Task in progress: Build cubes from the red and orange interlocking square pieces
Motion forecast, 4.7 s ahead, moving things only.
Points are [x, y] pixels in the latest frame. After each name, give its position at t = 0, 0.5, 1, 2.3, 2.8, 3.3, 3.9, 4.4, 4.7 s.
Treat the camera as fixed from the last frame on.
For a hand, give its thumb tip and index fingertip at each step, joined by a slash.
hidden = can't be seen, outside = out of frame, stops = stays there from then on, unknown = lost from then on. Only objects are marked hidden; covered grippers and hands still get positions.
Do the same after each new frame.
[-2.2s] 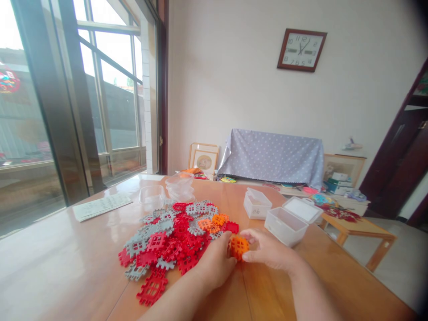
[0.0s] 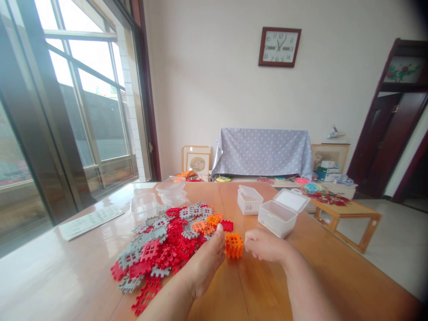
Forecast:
orange square piece: [200, 227] [200, 227] hidden [213, 219] [224, 229] [215, 225] [224, 231] [234, 237] [234, 239]
right hand: [249, 247]/[249, 252] [248, 247]/[248, 252] [246, 230]/[246, 236] [235, 219]/[232, 220] [229, 225]/[226, 222] [230, 222]/[226, 219] [223, 240]/[219, 223] [239, 244]/[234, 230] [239, 246]/[234, 232]

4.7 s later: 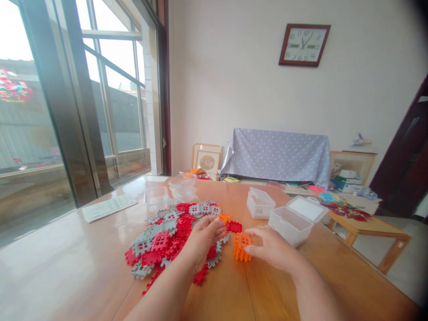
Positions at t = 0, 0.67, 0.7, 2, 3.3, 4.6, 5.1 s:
orange square piece: [220, 229] [220, 229] [220, 229] [236, 229] [243, 239] [252, 240] [252, 240]
orange square piece: [224, 218] [224, 218] [224, 218] [224, 218] [224, 218] [226, 216] [244, 221]
left hand: [221, 219]/[220, 222] [216, 230]/[221, 223] [215, 232]/[221, 226] [231, 225]/[229, 235] [229, 228]/[226, 230] [225, 225]/[224, 213] [244, 235]/[241, 206]
right hand: [249, 249]/[244, 234] [249, 229]/[247, 223] [249, 229]/[247, 223] [244, 228]/[238, 221] [251, 241]/[245, 226] [260, 218]/[257, 224] [256, 219]/[250, 219]

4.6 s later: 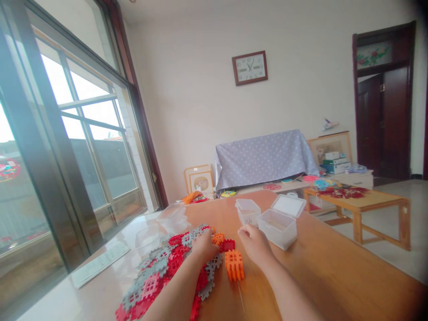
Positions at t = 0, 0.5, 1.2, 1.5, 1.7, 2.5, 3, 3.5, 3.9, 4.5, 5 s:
orange square piece: [217, 238] [224, 240] [222, 244] [227, 250] [232, 251] [233, 255] [233, 255] [233, 255] [233, 255] [233, 255] hidden
left hand: [217, 247]/[214, 235] [225, 254]/[218, 226] [216, 247]/[215, 245] [219, 251]/[218, 246] [217, 249]/[215, 244] [207, 240]/[206, 237] [226, 235]/[221, 234] unknown
right hand: [241, 231]/[241, 239] [231, 234]/[229, 236] [229, 251]/[225, 229] [231, 258]/[224, 240] [234, 259]/[228, 243] [240, 233]/[239, 235] [242, 230]/[240, 236] [242, 230]/[240, 236] [242, 230]/[241, 237] [233, 232]/[230, 229] [225, 237]/[227, 236]

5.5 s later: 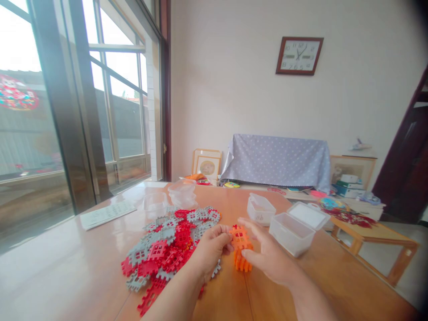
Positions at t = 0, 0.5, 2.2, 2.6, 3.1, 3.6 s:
orange square piece: [239, 236] [247, 243] [245, 248] stops
left hand: [234, 236]/[234, 237] [230, 238]/[230, 233] [191, 217]/[193, 217] [190, 217]/[191, 217] [202, 218]/[201, 215] [218, 248]/[223, 249]
right hand: [248, 250]/[240, 223] [251, 254]/[246, 233] unknown

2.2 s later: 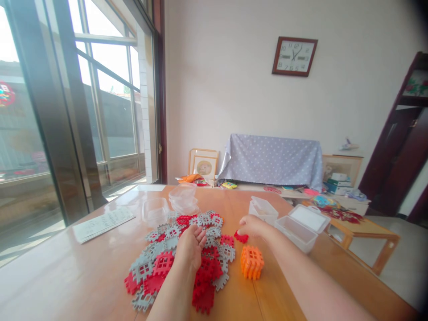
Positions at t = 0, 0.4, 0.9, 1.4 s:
left hand: [197, 225]/[198, 224] [195, 225]/[196, 224] [209, 226]/[207, 223] [227, 258]/[231, 258]

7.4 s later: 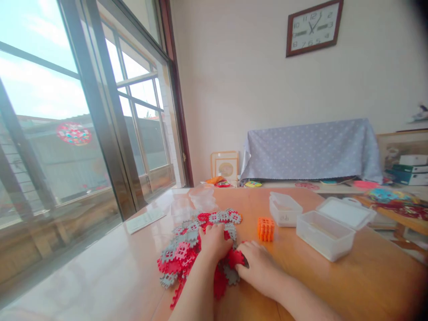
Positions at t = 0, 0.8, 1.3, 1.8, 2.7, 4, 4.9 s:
pile of red and gray pieces: [197, 250] [202, 247] [201, 242] [204, 236] [204, 241] [209, 243] [207, 255]
left hand: [229, 241]/[226, 232] [236, 226]/[236, 229] [231, 211]/[226, 207] [239, 215]/[232, 202] [238, 219]/[237, 211] unknown
right hand: [242, 264]/[240, 262] [247, 248]/[243, 248] [239, 247]/[238, 244] [234, 250]/[234, 239] [240, 249]/[236, 237] stops

